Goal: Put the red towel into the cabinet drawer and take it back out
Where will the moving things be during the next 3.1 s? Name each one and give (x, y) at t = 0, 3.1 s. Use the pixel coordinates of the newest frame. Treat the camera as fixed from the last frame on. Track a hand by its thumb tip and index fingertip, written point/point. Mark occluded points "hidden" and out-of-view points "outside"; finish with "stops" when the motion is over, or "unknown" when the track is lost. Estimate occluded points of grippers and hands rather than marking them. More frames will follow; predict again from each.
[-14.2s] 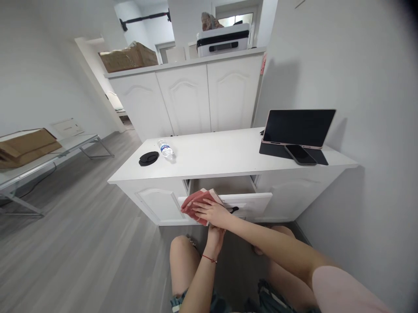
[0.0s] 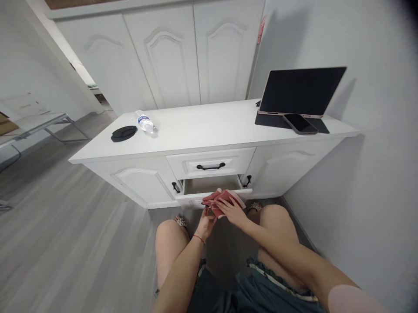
red towel: (221, 202) (234, 213)
left hand: (215, 217)/(210, 205) (212, 203)/(208, 201)
right hand: (227, 212)/(214, 204) (239, 213)/(234, 212)

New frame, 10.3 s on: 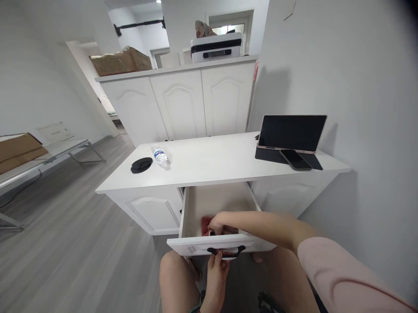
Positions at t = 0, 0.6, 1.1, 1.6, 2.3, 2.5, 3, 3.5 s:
red towel: (227, 214) (224, 198) (241, 211) (188, 230) (236, 227) (251, 227) (244, 229) (191, 232)
white drawer with black handle: (225, 240) (223, 226) (220, 215) stops
left hand: (220, 249)/(220, 251) (218, 235)/(219, 241) (217, 227)/(218, 226) (214, 235)/(216, 234) (225, 243)/(218, 232) (225, 241)/(216, 233) (220, 245)/(215, 236) (195, 261)/(192, 264)

